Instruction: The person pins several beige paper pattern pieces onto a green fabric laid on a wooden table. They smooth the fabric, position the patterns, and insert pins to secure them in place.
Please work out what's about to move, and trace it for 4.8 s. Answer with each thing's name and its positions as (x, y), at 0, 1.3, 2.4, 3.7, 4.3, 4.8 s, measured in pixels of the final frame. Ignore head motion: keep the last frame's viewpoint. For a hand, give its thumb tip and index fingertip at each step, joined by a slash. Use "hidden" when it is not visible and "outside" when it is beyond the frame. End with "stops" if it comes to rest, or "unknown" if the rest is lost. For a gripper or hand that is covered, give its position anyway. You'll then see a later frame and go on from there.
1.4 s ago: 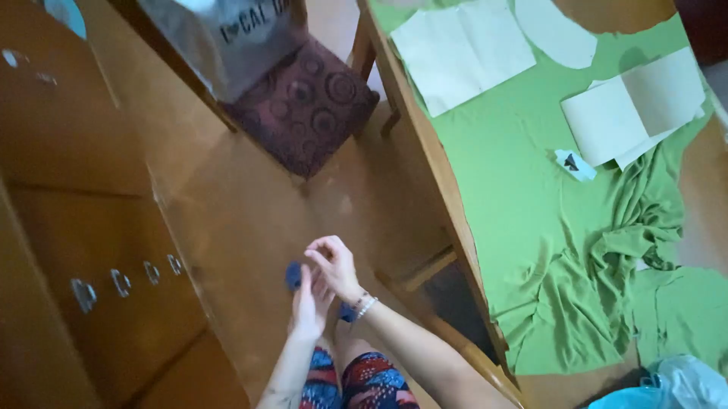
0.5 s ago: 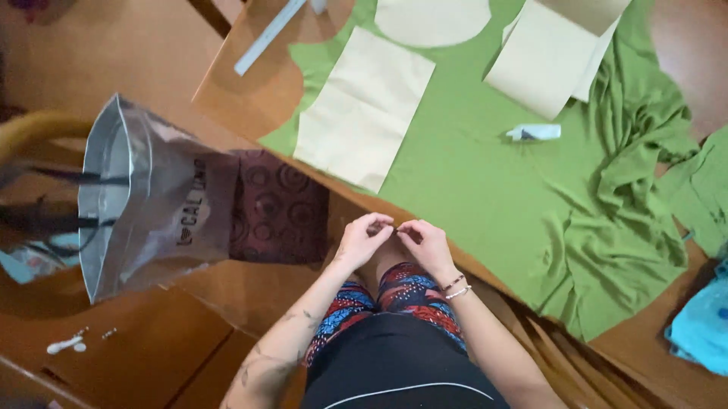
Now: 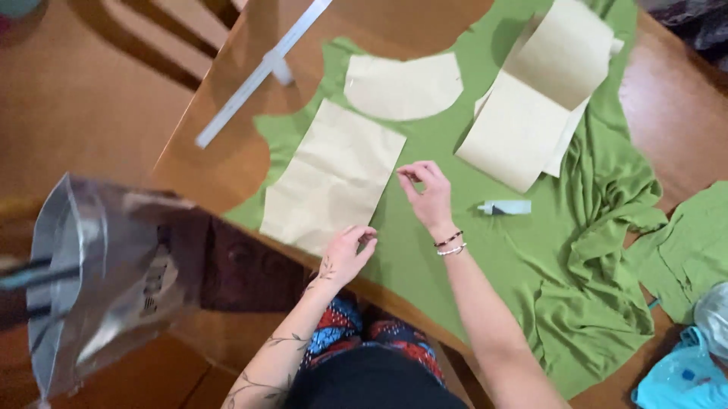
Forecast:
left hand: (373, 241)/(376, 234) (360, 89)/(354, 94) (359, 102)/(364, 65) (352, 97)/(362, 73) (345, 106)/(360, 74) (356, 81)/(355, 83)
right hand: (401, 177)/(398, 173) (376, 114)/(375, 110) (375, 109)/(372, 108) (371, 105)/(368, 104) (365, 102)/(371, 93) (363, 106)/(370, 95)

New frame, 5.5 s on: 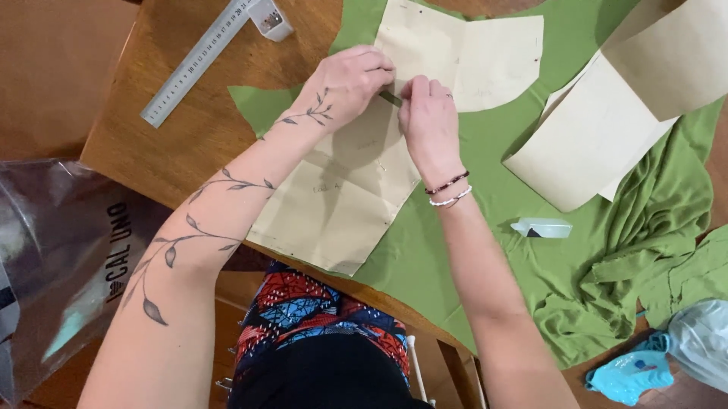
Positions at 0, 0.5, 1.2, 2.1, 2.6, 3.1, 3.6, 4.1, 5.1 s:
small clear plastic pin box: (270, 19) (270, 19) (270, 19) (350, 202) (341, 198) (326, 202) (328, 203) (347, 198) (292, 58)
left hand: (379, 78)/(388, 79) (381, 99)/(382, 91) (309, 74)/(187, 7) (345, 208)/(355, 188) (336, 213)/(343, 182) (325, 215)/(326, 185) (332, 216)/(331, 188) (356, 208)/(357, 181) (318, 71)/(293, 29)
right hand: (412, 97)/(410, 95) (404, 100)/(404, 99) (355, 87)/(359, 80) (355, 199)/(354, 185) (365, 201)/(363, 197) (377, 133)/(371, 127) (374, 174)/(377, 165) (373, 202)/(363, 197) (400, 169)/(397, 160)

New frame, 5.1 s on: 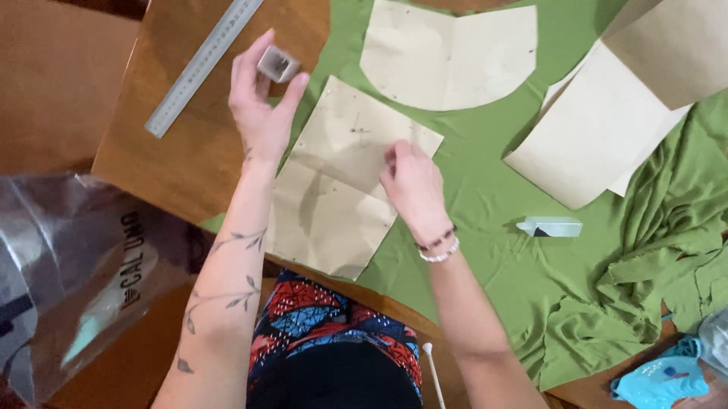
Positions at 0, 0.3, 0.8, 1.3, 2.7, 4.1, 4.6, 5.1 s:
left hand: (302, 76)/(273, 35) (326, 125)/(317, 117) (479, 75)/(498, 66) (484, 66)/(507, 38) (497, 73)/(490, 28) (494, 76)/(503, 48) (501, 90)/(496, 90) (500, 92)/(495, 91)
right hand: (393, 170)/(390, 161) (480, 132)/(479, 132) (521, 18)/(522, 18) (525, 20)/(518, 17) (507, 15)/(510, 3) (520, 89)/(519, 86) (540, 77)/(538, 83) (529, 86)/(524, 86)

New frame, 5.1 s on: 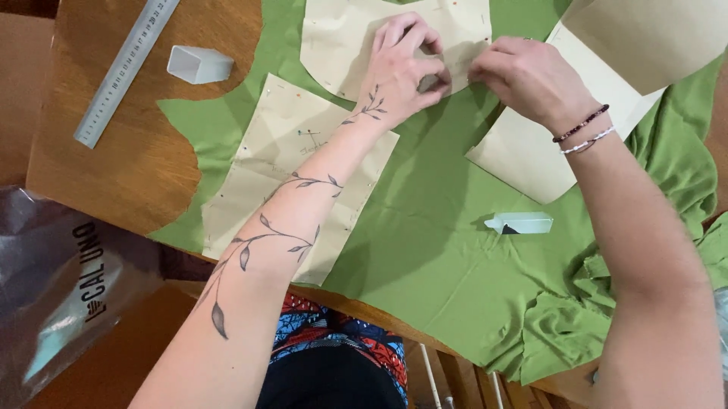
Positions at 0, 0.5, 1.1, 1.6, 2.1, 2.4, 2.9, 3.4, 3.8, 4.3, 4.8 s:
left hand: (447, 84)/(440, 83) (448, 96)/(437, 77) (448, 92)/(454, 79) (453, 97)/(454, 68) (395, 265)/(394, 240) (375, 218)/(373, 210) (249, 143)/(256, 139) (291, 132)/(295, 128) (390, 129)/(384, 111) (386, 132)/(378, 102) (385, 134)/(380, 100)
right hand: (483, 76)/(477, 75) (465, 83)/(469, 82) (312, 134)/(299, 121) (294, 125)/(283, 137) (303, 161)/(297, 151) (339, 163)/(330, 153) (321, 170)/(317, 145) (350, 164)/(346, 155) (419, 98)/(414, 98) (420, 107)/(416, 107) (402, 107)/(403, 107)

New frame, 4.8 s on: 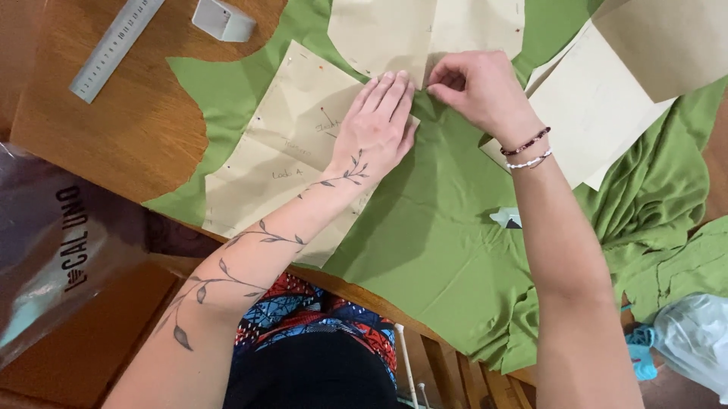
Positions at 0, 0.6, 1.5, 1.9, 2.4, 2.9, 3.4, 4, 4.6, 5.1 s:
left hand: (412, 116)/(412, 80) (413, 119)/(415, 86) (421, 170)/(429, 158) (402, 58)/(428, 16) (422, 63)/(432, 20) (421, 70)/(424, 17) (427, 74)/(425, 4) (429, 83)/(429, 8) (428, 90)/(428, 9) (433, 81)/(423, 15)
right hand: (432, 90)/(433, 91) (426, 88)/(443, 72) (425, 59)/(423, 53) (491, 40)/(488, 43) outside outside/(444, 0) outside outside outside outside

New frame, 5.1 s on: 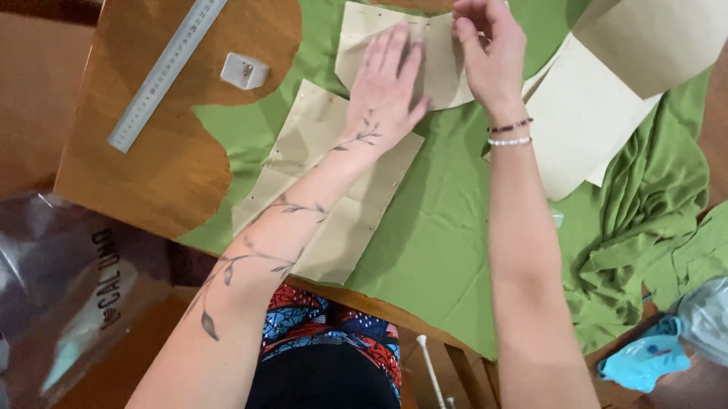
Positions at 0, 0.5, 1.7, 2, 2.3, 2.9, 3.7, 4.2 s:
translucent box cover with black label: (557, 219) (557, 219) (557, 219) (594, 228) (600, 197) (621, 199) (675, 211) (675, 211)
large creased beige paper pattern: (606, 66) (606, 66) (606, 66) (606, 66) (601, 88) (587, 48) (559, 131) (600, 184)
long beige paper pattern with curled end: (599, 174) (599, 174) (599, 174) (599, 174) (599, 174) (605, 121) (581, 191) (561, 238)
left hand: (433, 99)/(418, 43) (382, 170)/(394, 155) (552, 174)/(554, 129) (585, 130)/(590, 91) (614, 86)/(585, 44) (570, 40)/(572, 8) (541, 123)/(541, 98) (594, 162)/(595, 158)
right hand: (460, 21)/(456, 10) (521, 197)/(520, 189) (584, 222)/(610, 218) (628, 229)/(632, 222) (635, 199)/(636, 185) (652, 202)/(663, 187) (630, 215)/(649, 198) (583, 246)/(604, 238)

